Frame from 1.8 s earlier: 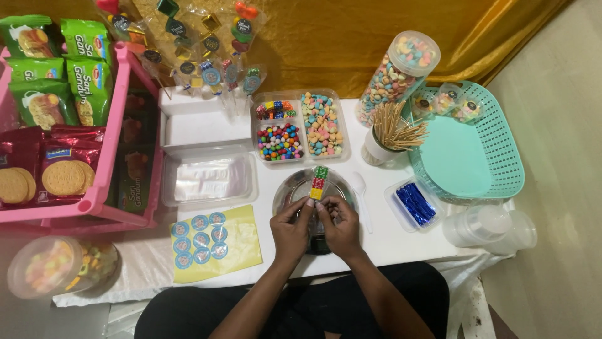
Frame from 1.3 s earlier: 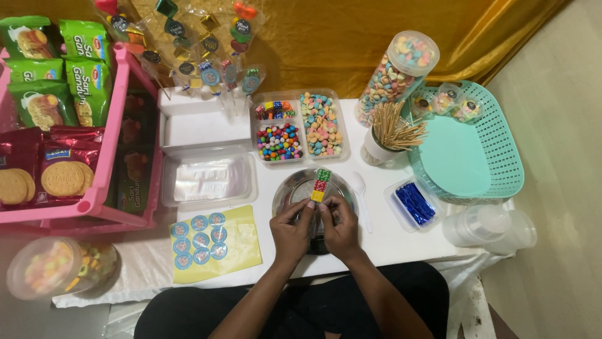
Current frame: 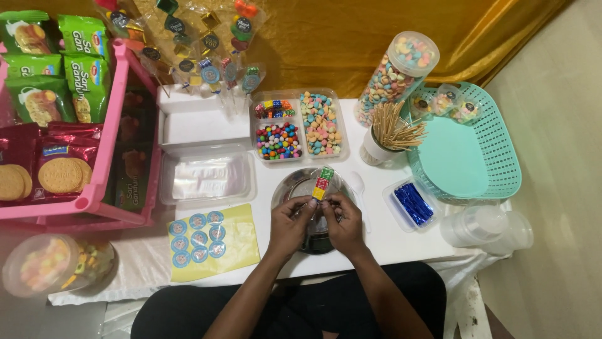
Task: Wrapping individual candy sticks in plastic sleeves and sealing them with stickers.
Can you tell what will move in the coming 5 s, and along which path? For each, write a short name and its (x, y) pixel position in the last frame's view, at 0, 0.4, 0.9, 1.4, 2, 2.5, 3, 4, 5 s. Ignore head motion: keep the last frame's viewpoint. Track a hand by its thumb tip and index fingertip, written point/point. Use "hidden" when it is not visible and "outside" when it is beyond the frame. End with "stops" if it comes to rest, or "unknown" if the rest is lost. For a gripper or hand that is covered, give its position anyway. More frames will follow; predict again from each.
wrapped candy stick with green, red and yellow cubes: (322, 185) (315, 183) (317, 184) (319, 184) (318, 186) (317, 184) (320, 186) (321, 187) (319, 205)
left hand: (314, 200)/(314, 196) (325, 210)/(317, 201) (318, 204)/(313, 196) (315, 201)/(319, 197) (314, 202)/(317, 203) (312, 200)/(316, 199) (314, 200)/(317, 196) (315, 202)/(315, 201) (316, 205)/(321, 207)

